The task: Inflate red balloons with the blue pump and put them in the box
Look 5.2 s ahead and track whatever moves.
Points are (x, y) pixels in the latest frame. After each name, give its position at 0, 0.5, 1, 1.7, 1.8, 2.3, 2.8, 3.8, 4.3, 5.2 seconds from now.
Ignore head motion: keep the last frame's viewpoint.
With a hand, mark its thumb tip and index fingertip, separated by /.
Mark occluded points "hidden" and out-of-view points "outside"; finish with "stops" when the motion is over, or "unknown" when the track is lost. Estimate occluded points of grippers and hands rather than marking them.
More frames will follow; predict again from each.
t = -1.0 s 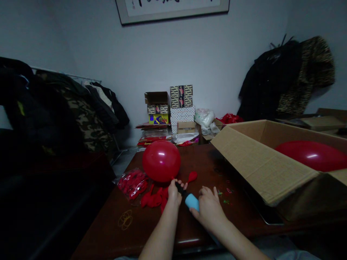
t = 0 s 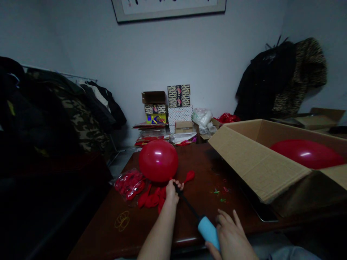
inflated red balloon: (158, 161) (160, 161) (160, 161) (164, 163) (165, 162) (162, 162) (158, 163) (167, 163) (171, 165) (167, 152)
blue hand pump: (209, 232) (201, 223) (197, 219) (199, 224) (200, 225) (196, 214) (205, 227) (201, 217) stops
left hand: (174, 179)/(174, 181) (174, 178)/(173, 180) (175, 179)/(175, 182) (180, 183)/(179, 186) (179, 183)/(179, 185) (177, 183)/(177, 184) (171, 184)/(173, 184) (170, 188)/(171, 190) (160, 183)/(161, 183) (172, 180)/(175, 180)
right hand: (209, 242)/(214, 232) (199, 225)/(204, 217) (190, 213)/(196, 206) (182, 197)/(187, 190) (182, 196)/(185, 189) (187, 200)/(186, 198) (193, 196)/(193, 194) (170, 186)/(165, 184) (166, 182)/(163, 182) (210, 175)/(206, 169)

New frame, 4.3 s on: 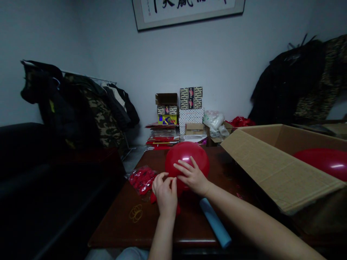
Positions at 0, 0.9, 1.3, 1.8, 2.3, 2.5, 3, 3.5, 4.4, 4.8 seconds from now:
inflated red balloon: (187, 164) (183, 151) (179, 168) (183, 166) (182, 166) (183, 166) (190, 166) (191, 166) (197, 170) (205, 173)
left hand: (176, 180)/(177, 180) (188, 179)/(190, 178) (195, 185)/(199, 185) (197, 188)/(199, 188) (194, 185)/(197, 185) (194, 183)/(195, 182) (192, 185)/(193, 186) (195, 187)/(196, 186) (196, 183)/(200, 181) (197, 184)/(201, 183)
right hand: (181, 179)/(178, 179) (225, 178)/(220, 171) (235, 189)/(231, 187) (233, 189)/(231, 192) (216, 181)/(214, 181) (203, 181)/(200, 180) (198, 185)/(194, 184) (200, 187)/(196, 186) (201, 178)/(194, 173) (200, 176)/(195, 170)

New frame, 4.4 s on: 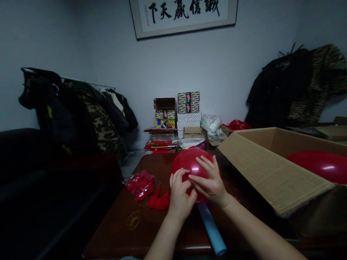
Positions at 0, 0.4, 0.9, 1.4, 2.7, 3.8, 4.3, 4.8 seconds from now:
inflated red balloon: (194, 173) (201, 176) (201, 174) (186, 178) (188, 183) (183, 182) (182, 195) (180, 171)
left hand: (192, 187)/(196, 185) (193, 187)/(197, 186) (189, 183)/(191, 184) (187, 183)/(191, 184) (184, 191)/(192, 189) (177, 185)/(179, 190) (175, 177)/(179, 171) (173, 174)/(172, 166)
right hand: (197, 182)/(190, 177) (196, 179)/(191, 174) (193, 190)/(189, 177) (191, 182)/(188, 180) (188, 187)/(186, 185) (186, 187)/(184, 185) (184, 191)/(181, 190) (186, 188)/(181, 186)

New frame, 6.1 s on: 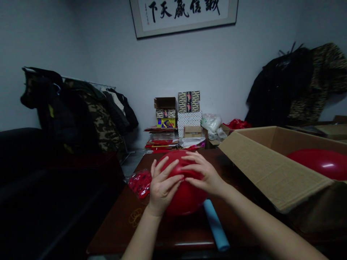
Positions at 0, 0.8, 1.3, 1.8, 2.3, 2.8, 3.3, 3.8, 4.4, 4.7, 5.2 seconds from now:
inflated red balloon: (182, 183) (187, 206) (187, 203) (189, 203) (184, 201) (189, 201) (190, 203) (182, 198) (189, 178) (195, 189) (184, 203)
small plastic balloon clip: hidden hidden (195, 174) (195, 174) (191, 170) (190, 168) (189, 169) hidden hidden hidden hidden
left hand: (180, 181)/(185, 179) (185, 183)/(187, 184) (184, 181)/(187, 181) (191, 182)/(194, 182) (186, 180)/(189, 179) (189, 180)/(191, 179) (186, 179)/(190, 177) (184, 174)/(185, 174) stops
right hand: (187, 180)/(182, 175) (188, 182)/(185, 182) (204, 172)/(202, 171) (199, 168)/(197, 167) (200, 181)/(199, 183) (195, 168)/(189, 163) (190, 174)/(189, 164) (187, 178)/(184, 168) (189, 175)/(186, 174) (190, 175)/(187, 173) (191, 178)/(187, 176)

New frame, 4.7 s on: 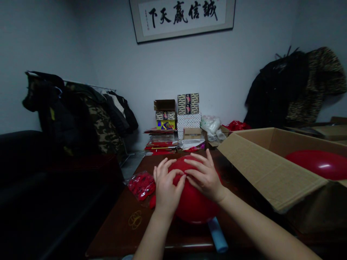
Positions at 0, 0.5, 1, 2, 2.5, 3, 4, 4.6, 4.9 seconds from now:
inflated red balloon: (194, 189) (183, 203) (186, 187) (182, 175) (193, 151) (192, 135) (280, 119) (280, 130) (275, 132)
left hand: (182, 175)/(184, 175) (181, 176)/(184, 177) (181, 176)/(183, 176) (189, 180)/(189, 180) (194, 178)/(197, 178) (212, 173)/(214, 172) (297, 151)/(299, 151) (288, 151)/(290, 151) (283, 151)/(284, 149)
right hand: (189, 176)/(186, 174) (190, 179)/(186, 177) (191, 176)/(187, 174) (195, 180)/(190, 179) (203, 175)/(203, 157) (216, 165)/(210, 159) (308, 146)/(309, 130) (306, 148)/(296, 133) (310, 149)/(295, 135)

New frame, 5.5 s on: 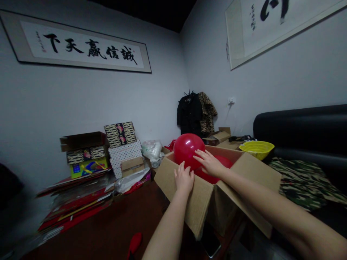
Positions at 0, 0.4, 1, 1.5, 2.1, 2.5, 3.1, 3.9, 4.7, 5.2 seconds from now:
uninflated red balloon: (135, 243) (135, 243) (135, 243) (135, 243) (135, 243) (135, 243) (135, 243) (135, 243) outside outside
left hand: (192, 172)/(191, 168) (192, 173)/(190, 168) (183, 185)/(181, 177) (156, 221)/(156, 206) outside outside outside outside outside outside
right hand: (204, 167)/(194, 157) (203, 167)/(194, 157) (199, 167)/(192, 156) (160, 218)/(152, 201) outside outside outside outside outside outside

